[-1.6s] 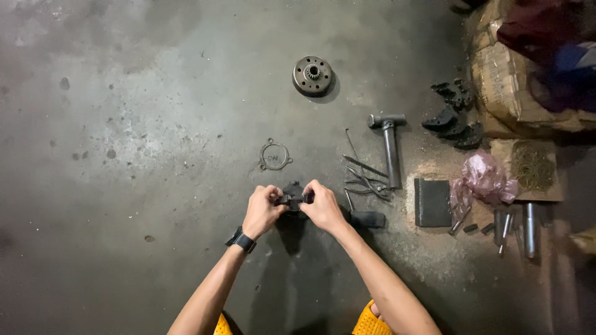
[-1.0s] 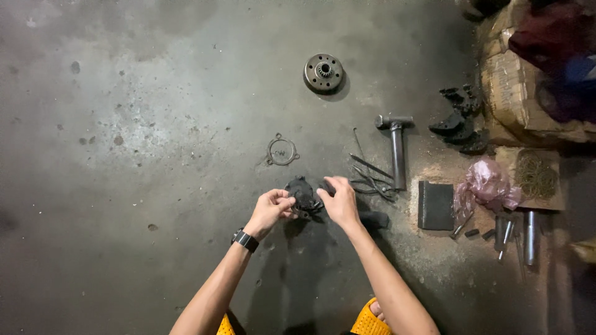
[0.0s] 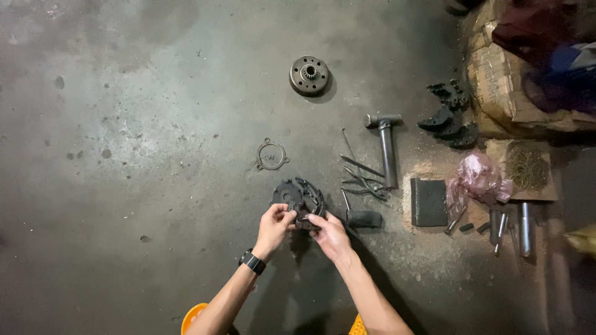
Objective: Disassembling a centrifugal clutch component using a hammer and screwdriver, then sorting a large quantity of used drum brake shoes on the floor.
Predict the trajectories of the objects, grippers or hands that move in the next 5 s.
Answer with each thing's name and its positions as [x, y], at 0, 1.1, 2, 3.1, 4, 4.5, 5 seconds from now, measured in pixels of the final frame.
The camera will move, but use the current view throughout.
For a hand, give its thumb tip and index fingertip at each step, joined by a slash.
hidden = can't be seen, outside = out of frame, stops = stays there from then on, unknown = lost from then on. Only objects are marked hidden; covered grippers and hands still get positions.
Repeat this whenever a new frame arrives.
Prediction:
dark curved clutch shoe: [310, 193] [243, 193] stops
dark curved clutch shoe: hidden [299, 187] [247, 164] [226, 178] stops
dark curved clutch shoe: hidden hidden [330, 181] [292, 182] [285, 187] stops
thin metal pick rod: [349, 146] [349, 146] [349, 146] [349, 146] [349, 146] [371, 118] [341, 157]
left hand: [292, 213]/[290, 209] [298, 190]/[295, 183] [247, 169]/[247, 162] [292, 193]/[292, 186] [282, 190]/[288, 179] [280, 188]/[288, 172] [277, 187]/[283, 171]
right hand: [313, 216]/[311, 210] [313, 184]/[313, 183] [326, 187]/[324, 186] [300, 189]/[299, 194] [312, 170]/[315, 165] [353, 139]/[357, 131] [359, 167]/[355, 163]

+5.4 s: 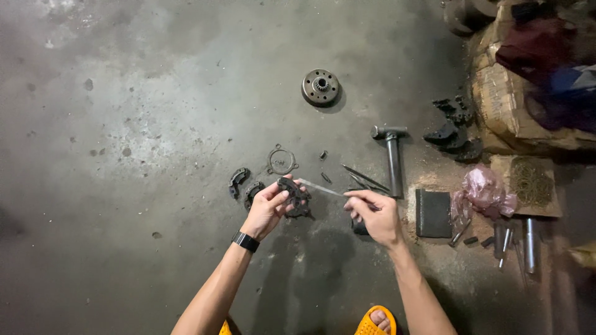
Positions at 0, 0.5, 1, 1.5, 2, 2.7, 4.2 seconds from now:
dark curved clutch shoe: [253, 193] [253, 193] [253, 193] [253, 193] [253, 193] [253, 193] [278, 186]
dark curved clutch shoe: [292, 191] [295, 193] [295, 193] [299, 197] [303, 219] [282, 211] [224, 208]
thin metal pick rod: [323, 189] [394, 199] [352, 201] [310, 202] hidden hidden [308, 197]
left hand: [286, 191]/[291, 176] [289, 194]/[294, 179] [289, 195]/[299, 180] [294, 199]/[300, 184] [301, 222]/[304, 212] [289, 218]/[283, 197] [273, 190]/[276, 180]
right hand: [354, 201]/[347, 195] [364, 204]/[359, 190] [333, 208]/[326, 197] [323, 211]/[317, 202] [301, 240]/[312, 236] [331, 186]/[335, 184] [315, 202]/[314, 196]

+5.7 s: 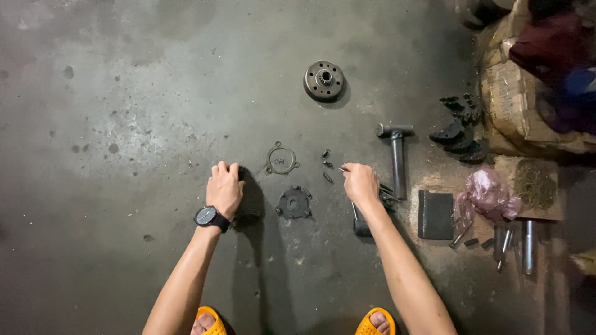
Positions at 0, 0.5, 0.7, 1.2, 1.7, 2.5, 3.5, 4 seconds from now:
dark curved clutch shoe: [246, 221] [246, 221] [246, 221] [246, 221] [246, 221] [246, 221] [246, 221] [273, 215]
dark curved clutch shoe: [240, 173] [273, 183] [277, 188] [286, 203] [298, 224] [321, 252] [219, 208] [225, 205]
thin metal pick rod: [343, 169] [291, 190] [286, 193] hidden hidden hidden hidden [326, 226]
left hand: [242, 183]/[236, 169] [267, 186]/[273, 172] [272, 191]/[277, 176] [280, 211]/[282, 196] [291, 232]/[299, 217] [315, 260]/[323, 249] [217, 212]/[216, 200] [211, 215]/[215, 197]
right hand: [344, 172]/[343, 168] [303, 194]/[301, 190] [297, 199]/[299, 194] [294, 212]/[296, 207] [293, 239]/[309, 235] [318, 269]/[339, 265] [287, 225]/[290, 210] [274, 225]/[281, 212]

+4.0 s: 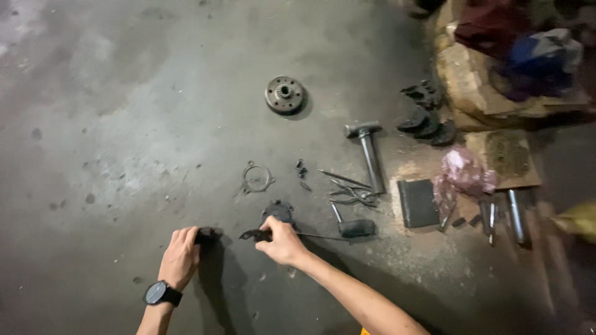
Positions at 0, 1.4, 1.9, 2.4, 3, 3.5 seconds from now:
dark curved clutch shoe: [256, 235] [388, 70] hidden hidden hidden hidden
round black clutch backing plate: [277, 215] [277, 215] [277, 215] [278, 204] [281, 201] [273, 205]
right hand: [260, 244]/[265, 231] [373, 78]/[374, 76] [396, 77]/[398, 69] [287, 208]/[286, 203] [284, 205]/[287, 199] [289, 190]/[292, 188]

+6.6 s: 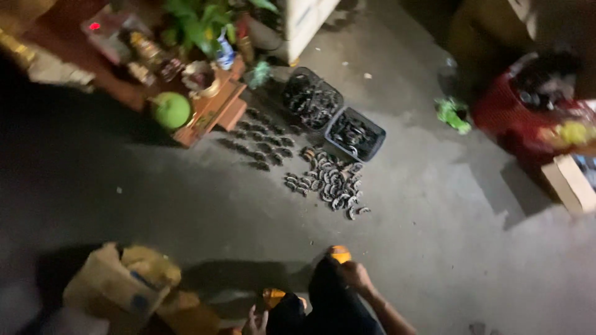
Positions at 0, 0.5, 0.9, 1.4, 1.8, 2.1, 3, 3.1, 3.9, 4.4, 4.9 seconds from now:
curved brake shoe with orange lining: [364, 210] [364, 210] [364, 210] [364, 210] [364, 210] [364, 210] [364, 210] [364, 210] [364, 210] [446, 152] [431, 127]
right hand: [343, 267]/[343, 270] [323, 278]/[331, 267] unknown

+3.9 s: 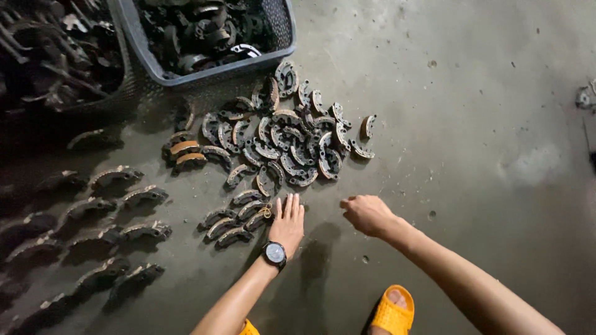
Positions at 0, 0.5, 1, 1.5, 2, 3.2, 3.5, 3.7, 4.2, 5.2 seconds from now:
curved brake shoe with orange lining: [368, 126] [398, 145] [372, 175] [343, 183] [341, 192] [344, 220] stops
curved grey brake shoe: [361, 151] [361, 151] [361, 151] [361, 151] [361, 151] [361, 151] [367, 156] [371, 159] [404, 122] [404, 122]
curved grey brake shoe: hidden hidden [381, 138] [381, 138] [381, 138] [381, 138] [381, 138] [381, 138] [381, 138] [397, 173]
left hand: [296, 224]/[300, 203] [292, 223]/[303, 202] [284, 221]/[295, 201] [288, 222]/[296, 200] [291, 220]/[298, 199] [296, 196]/[297, 189] [302, 217]/[301, 186] [293, 226]/[293, 179] [288, 209]/[292, 180] [295, 210]/[297, 177]
right hand: [345, 215]/[347, 209] [383, 149]/[404, 144] [385, 181]/[363, 169] [352, 204]/[341, 182] [335, 214]/[336, 187] [347, 197]/[346, 188] [354, 160]/[367, 149] [365, 157]/[371, 147] [401, 149]/[403, 141] [386, 168]/[372, 162]

